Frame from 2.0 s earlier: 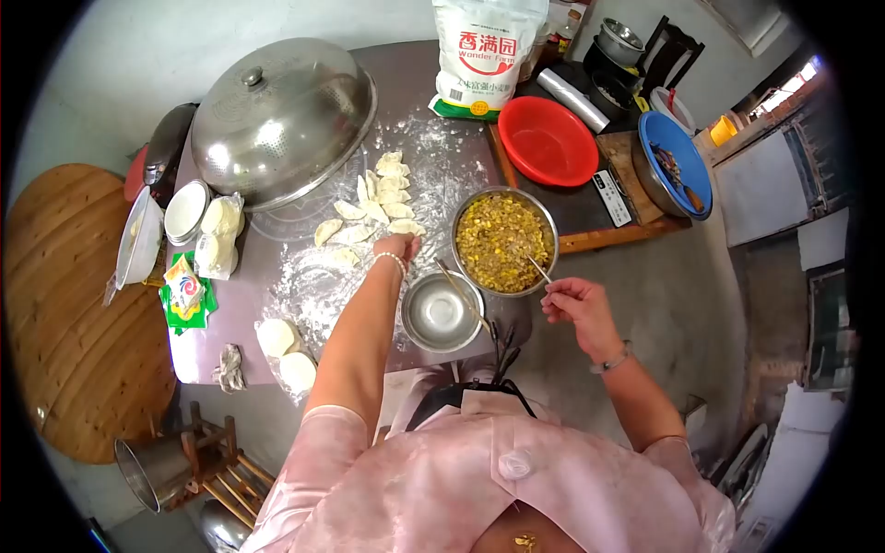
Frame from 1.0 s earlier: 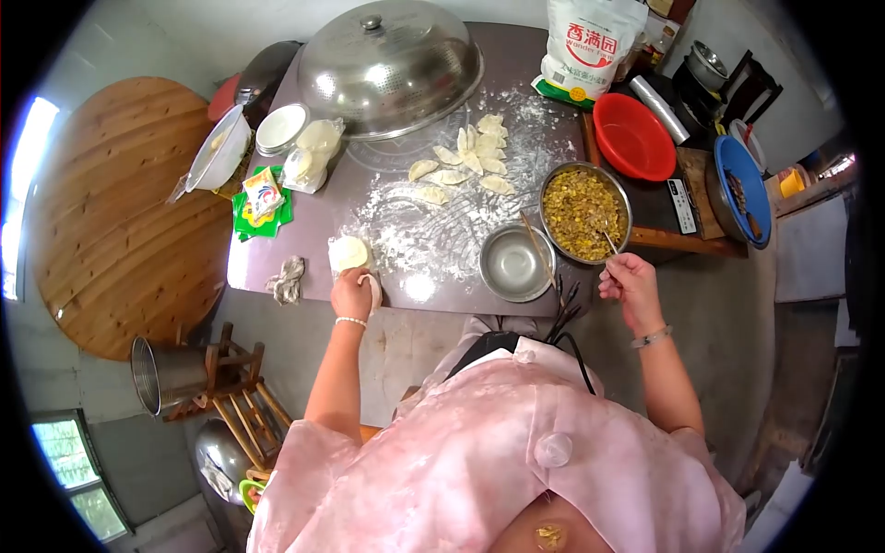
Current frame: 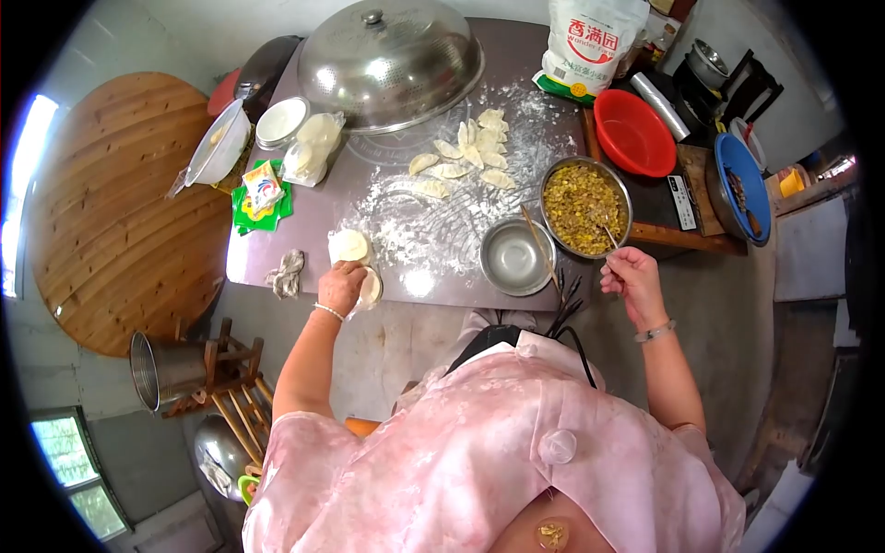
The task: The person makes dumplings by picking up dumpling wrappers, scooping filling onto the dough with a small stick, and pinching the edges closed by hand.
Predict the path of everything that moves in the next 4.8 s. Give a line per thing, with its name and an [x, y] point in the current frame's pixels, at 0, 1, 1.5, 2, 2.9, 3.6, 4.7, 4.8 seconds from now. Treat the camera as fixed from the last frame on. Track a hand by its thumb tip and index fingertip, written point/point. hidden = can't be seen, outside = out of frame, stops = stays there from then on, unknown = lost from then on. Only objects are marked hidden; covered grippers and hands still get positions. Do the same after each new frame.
round dumpling wrapper: [369, 286] [368, 284] [474, 257] [554, 246] [503, 252] [549, 257] [558, 250] [559, 250]
metal spoon: hidden [606, 234] [617, 240] [617, 240] [599, 236] [617, 224] [609, 210] [603, 218]
left hand: [362, 276]/[365, 273] [366, 275]/[365, 269] [460, 236]/[464, 228] [496, 211]/[520, 206] [467, 235]/[481, 217] [495, 233]/[526, 229] unknown

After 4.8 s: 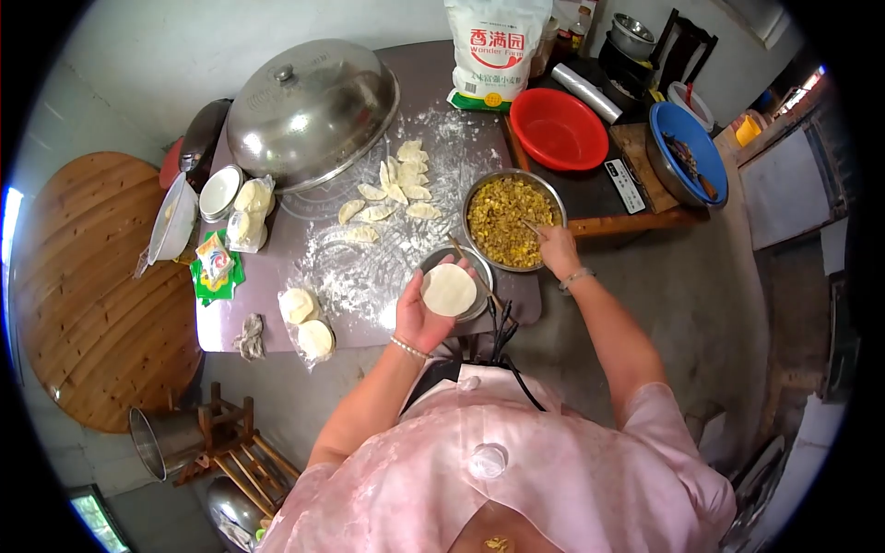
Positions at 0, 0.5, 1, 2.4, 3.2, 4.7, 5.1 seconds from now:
round dumpling wrapper: [448, 290] [458, 273] [474, 244] [404, 298] [402, 301] [439, 284] [440, 287]
metal spoon: [532, 228] [537, 239] [530, 239] [519, 257] [537, 269] stops
left hand: [416, 268]/[453, 257] [426, 250]/[463, 244] [437, 226]/[476, 215] [374, 279]/[405, 266] [369, 287]/[398, 273] [402, 263]/[444, 257] [404, 262]/[447, 260]
right hand: [544, 236]/[540, 236] [553, 248]/[548, 250] [550, 252]/[542, 251] [521, 268]/[527, 271] [527, 316]/[505, 295] [531, 306]/[513, 291] [534, 301]/[513, 286]

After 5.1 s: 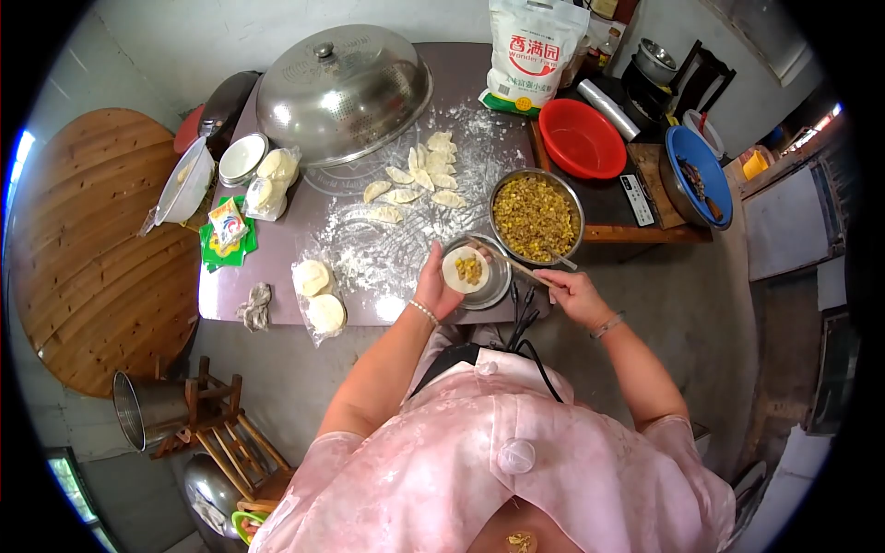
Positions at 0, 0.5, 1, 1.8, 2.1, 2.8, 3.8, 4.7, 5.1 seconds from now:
round dumpling wrapper: [466, 268] [447, 260] [452, 247] [466, 242] [465, 243] [433, 255] [470, 265] [464, 249] [463, 250]
wooden chopstick: [514, 265] [507, 275] [513, 273] [503, 273] [498, 273] [504, 282] [508, 268] [501, 274] [499, 277]
left hand: [434, 240]/[475, 243] [410, 242]/[449, 236] [412, 232]/[454, 223] [424, 222]/[467, 216] [418, 225]/[466, 217] [386, 237]/[436, 229] [429, 236]/[478, 240] [416, 224]/[468, 221] [417, 228]/[467, 223]
right hand: [555, 290]/[537, 274] [547, 298]/[529, 283] [557, 301]/[542, 285] [547, 293]/[530, 281] [541, 293]/[526, 281] [540, 301]/[524, 290] [552, 291]/[534, 276] [545, 293]/[528, 281] [542, 295]/[526, 284]

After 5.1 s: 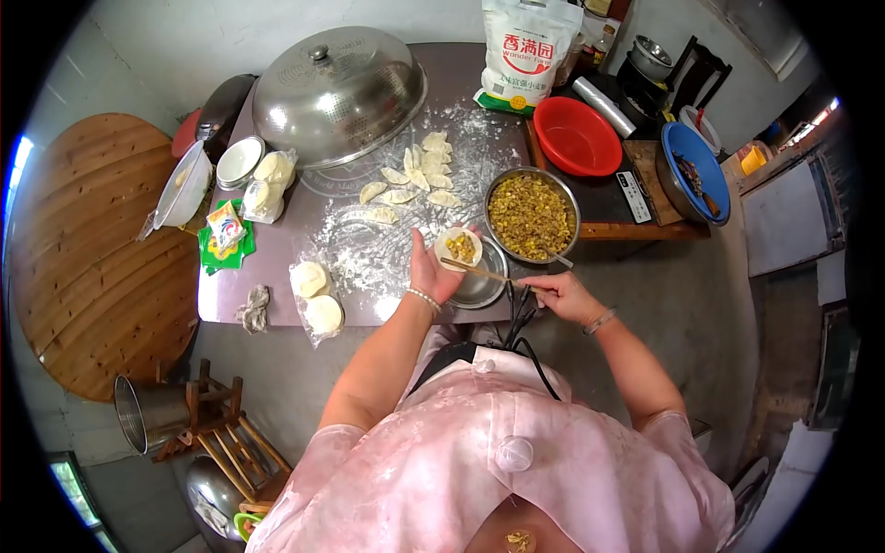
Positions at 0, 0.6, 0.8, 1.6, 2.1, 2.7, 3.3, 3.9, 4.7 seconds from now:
round dumpling wrapper: [458, 249] [415, 253] [414, 259] [455, 247] [480, 257] [486, 269] [493, 270] stops
left hand: [411, 228]/[462, 223] [370, 237]/[418, 225] [366, 244]/[415, 231] [412, 223]/[462, 218] [442, 220]/[496, 226] [490, 270]/[506, 253] [503, 279]/[516, 264] [503, 279]/[514, 263] [497, 271]/[496, 253]
right hand: [537, 293]/[521, 283] [532, 292]/[525, 280] [509, 300]/[508, 286] [523, 253]/[520, 246] [517, 258]/[514, 249] [509, 266]/[513, 264] [509, 264]/[511, 259] [506, 264]/[509, 259] [512, 256]/[516, 252]

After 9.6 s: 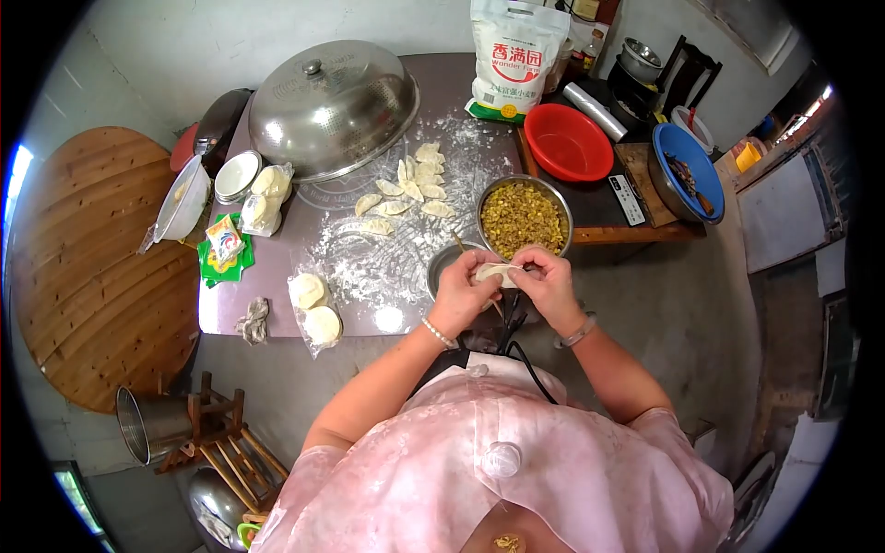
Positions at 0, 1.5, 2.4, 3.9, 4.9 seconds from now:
round dumpling wrapper: [496, 274] [504, 272] [505, 275] [499, 270] [420, 253]
left hand: [501, 276]/[499, 262] [500, 277]/[495, 251] [490, 277]/[489, 271] [483, 279]/[480, 275] [424, 258]/[425, 260]
right hand: [511, 273]/[514, 265] [511, 268]/[510, 261] [505, 274]/[505, 267] [495, 260]/[485, 257] [488, 233]/[482, 227]

